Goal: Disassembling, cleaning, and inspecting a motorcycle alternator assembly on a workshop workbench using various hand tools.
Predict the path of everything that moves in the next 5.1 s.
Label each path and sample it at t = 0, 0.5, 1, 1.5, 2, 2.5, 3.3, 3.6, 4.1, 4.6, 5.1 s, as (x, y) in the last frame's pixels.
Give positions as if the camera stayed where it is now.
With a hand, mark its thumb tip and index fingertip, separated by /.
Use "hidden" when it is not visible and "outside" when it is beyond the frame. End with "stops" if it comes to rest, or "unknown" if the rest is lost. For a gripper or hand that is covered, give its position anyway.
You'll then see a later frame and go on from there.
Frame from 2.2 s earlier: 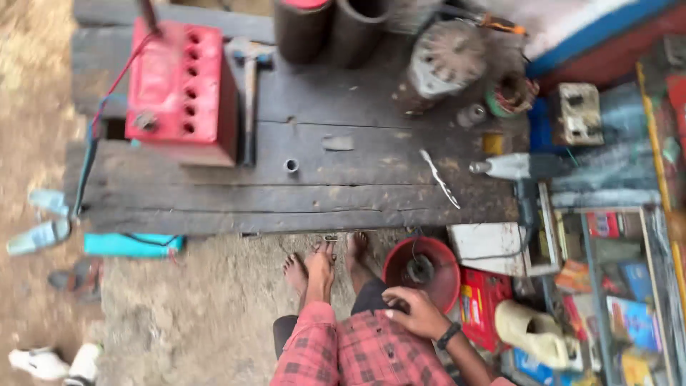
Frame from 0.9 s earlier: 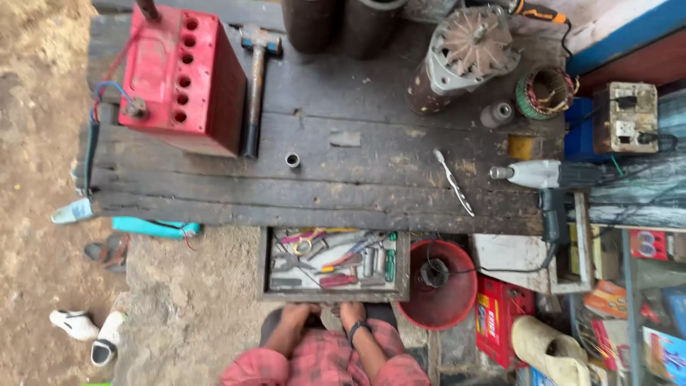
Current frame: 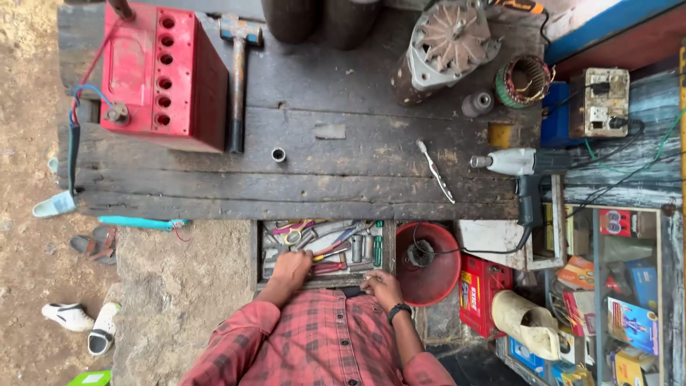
thin screwdriver with yellow sleeve: (285, 250) (304, 252) (314, 266) (296, 285) (296, 278) (327, 271) (323, 254) (313, 246) (332, 245) (336, 253) (333, 251)
dark metal pliers: (322, 238) (322, 238) (322, 238) (323, 235) (365, 280) (363, 313) (353, 335) (359, 345) (362, 320) (368, 296) (364, 285)
left hand: (303, 259)/(305, 255) (307, 267)/(304, 262) (319, 278)/(318, 283) (305, 312)/(303, 309) (314, 304)/(314, 300) (359, 282)/(356, 275) (352, 266)/(342, 263) (332, 251)/(338, 258) (347, 254)/(347, 264) (365, 266)/(363, 264) (358, 260)/(354, 259)
right hand: (368, 276)/(363, 276) (374, 268)/(370, 266) (355, 244)/(354, 241) (344, 221)/(355, 224) (356, 269)/(357, 267) (350, 290)/(364, 291) (350, 301)/(354, 285) (354, 319)/(346, 287) (367, 296)/(343, 299) (368, 249)/(354, 273) (363, 251)/(368, 290)

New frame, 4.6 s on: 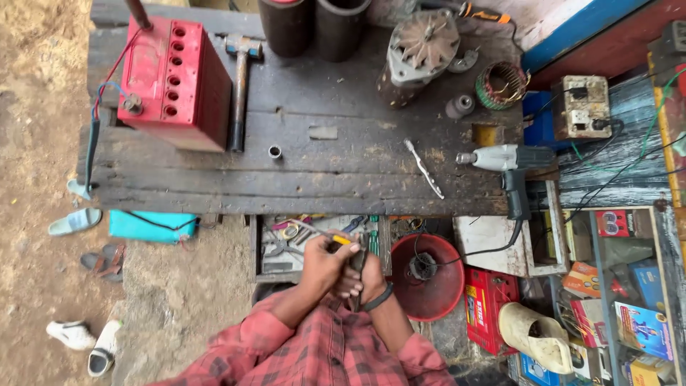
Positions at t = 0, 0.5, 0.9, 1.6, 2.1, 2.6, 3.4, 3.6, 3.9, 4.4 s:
thin screwdriver with yellow sleeve: (330, 236) (327, 234) (315, 252) (280, 286) (277, 277) (251, 297) (272, 254) (271, 245) (268, 264) (278, 266)
dark metal pliers: (357, 268) (354, 261) (354, 257) (349, 252) (327, 238) (327, 238) hidden hidden hidden hidden
large rusty metal pliers: (281, 248) (281, 248) (281, 248) (281, 248) (281, 248) (286, 249) (264, 244) (248, 244) (253, 252) (283, 268)
left hand: (356, 244)/(354, 243) (349, 239)/(346, 239) (329, 257)/(319, 255) (287, 297)/(276, 294) (277, 289)/(272, 287) (257, 301)/(256, 301) (266, 260)/(280, 264) (270, 259)/(291, 245) (270, 275)/(279, 273) (279, 275)/(285, 271)
right hand: (361, 235)/(347, 255) (356, 235)/(361, 271) (359, 238)/(346, 255) (353, 244)/(359, 236) (322, 268)/(319, 261) (309, 268)/(314, 263) (304, 301)/(307, 283) (308, 294)/(306, 280) (326, 293)/(325, 282) (356, 321)/(347, 306)

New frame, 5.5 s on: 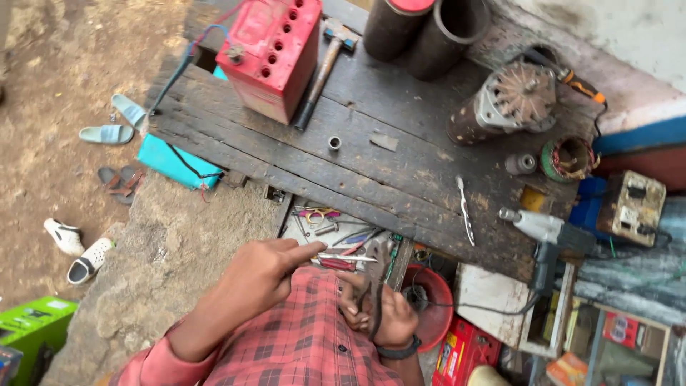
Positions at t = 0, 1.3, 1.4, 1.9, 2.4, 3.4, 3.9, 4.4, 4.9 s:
thin screwdriver with yellow sleeve: (338, 256) (352, 226) (352, 230) (341, 242) (342, 229) (517, 156) (495, 152) (477, 147) (475, 154)
large rusty metal pliers: (375, 281) (388, 255) (387, 256) (379, 252) (365, 247) (519, 182) (497, 174) (479, 167) (479, 174)
left hand: (287, 268)/(321, 244) (375, 233)/(375, 220) (376, 235)/(375, 224) (370, 240)/(370, 227) (353, 237)/(355, 227) (272, 212)/(274, 196) (412, 178)/(419, 167) (520, 65)/(522, 56) (537, 111)/(535, 111)
right hand: (392, 299)/(339, 273) (385, 295)/(382, 245) (385, 297)/(381, 245) (369, 286)/(362, 260) (345, 276)/(347, 270) (497, 201)/(524, 194) (498, 182)/(514, 178) (485, 176)/(503, 168) (481, 170)/(499, 170)

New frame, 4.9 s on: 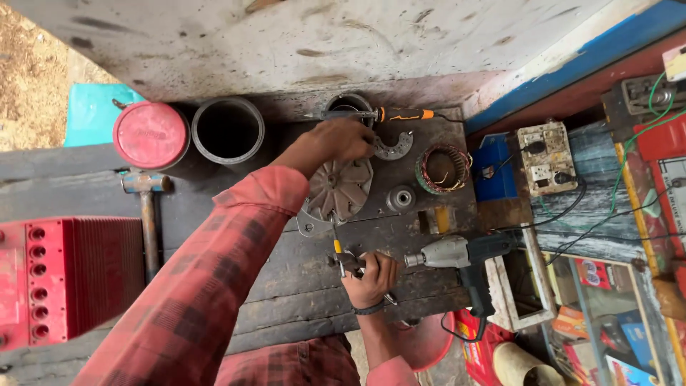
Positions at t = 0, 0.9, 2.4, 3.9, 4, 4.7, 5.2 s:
thin screwdriver with yellow sleeve: (337, 243) (336, 219) (387, 184) (391, 195) (388, 198) (389, 208) (407, 251)
large rusty metal pliers: (352, 265) (341, 241) (406, 199) (406, 220) (405, 226) (402, 238) (414, 280)
alternator housing with fan: (337, 188) (337, 188) (337, 188) (337, 188) (337, 188) (337, 188) (322, 178)
left hand: (373, 155)/(376, 146) (190, 298)/(200, 278) (271, 174)/(271, 175) (270, 177)/(272, 180) (268, 173)/(270, 177) (278, 177)/(278, 177) (309, 196)/(282, 181)
right hand: (354, 251)/(366, 253) (314, 266)/(328, 254) (406, 242)/(394, 226) (403, 248)/(393, 230) (403, 251)/(394, 235) (397, 266)/(394, 246) (404, 308)/(400, 285)

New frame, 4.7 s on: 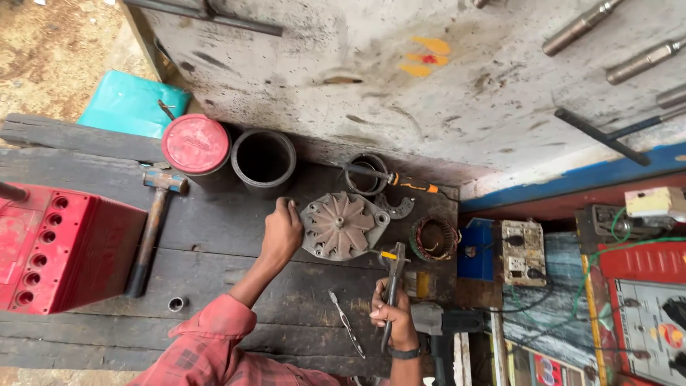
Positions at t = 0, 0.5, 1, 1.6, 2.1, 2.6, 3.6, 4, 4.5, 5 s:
thin screwdriver with yellow sleeve: (387, 254) (392, 298) (358, 292) (349, 288) stops
large rusty metal pliers: (393, 283) (395, 327) (363, 318) (350, 310) stops
alternator housing with fan: (341, 225) (335, 214) (338, 218) (337, 217) (341, 218) (347, 228) (285, 342) (253, 321) (260, 325) (254, 323)
left hand: (292, 203)/(291, 203) (318, 226)/(295, 208) (352, 244)/(294, 212) (348, 246)/(296, 210) (350, 246)/(299, 212) (348, 267)/(303, 216) (282, 385)/(250, 305) (245, 349)/(198, 299) (239, 358)/(231, 314) (243, 345)/(229, 309)
right hand: (379, 311)/(380, 291) (376, 355)/(376, 331) (348, 326)/(354, 320) (361, 295)/(366, 293) (364, 190)/(361, 187) (379, 208)/(377, 191) (311, 326)/(306, 311) (284, 326)/(286, 317) (281, 347)/(281, 332) (249, 366)/(279, 327)

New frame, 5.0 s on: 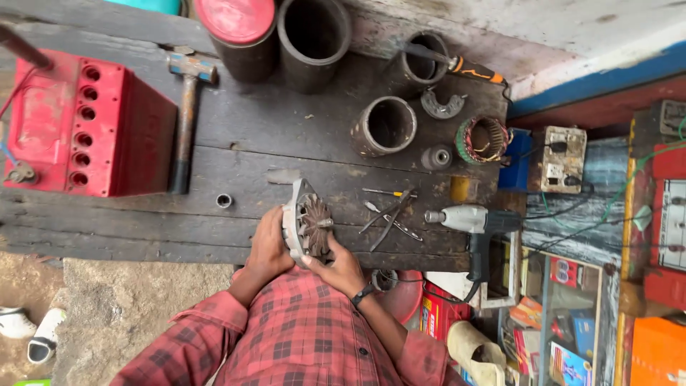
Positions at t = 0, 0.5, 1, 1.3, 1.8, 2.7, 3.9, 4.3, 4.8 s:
alternator housing with fan: (308, 223) (306, 221) (308, 221) (309, 220) (310, 218) (309, 214) (303, 209) stops
left hand: (296, 243)/(283, 208) (286, 240)/(294, 194) (288, 243)/(296, 198) (293, 242)/(300, 197) (302, 237)/(305, 199) (302, 231)/(300, 195) (295, 227)/(291, 184) (297, 222)/(299, 182) (297, 224)/(300, 180)
right hand: (304, 261)/(327, 230) (327, 235)/(336, 217) (318, 225)/(329, 213) (320, 221)/(329, 230) (322, 225)/(331, 227) (329, 234)/(333, 212) (297, 226)/(315, 182) (294, 225)/(317, 181) (293, 221)/(321, 181)

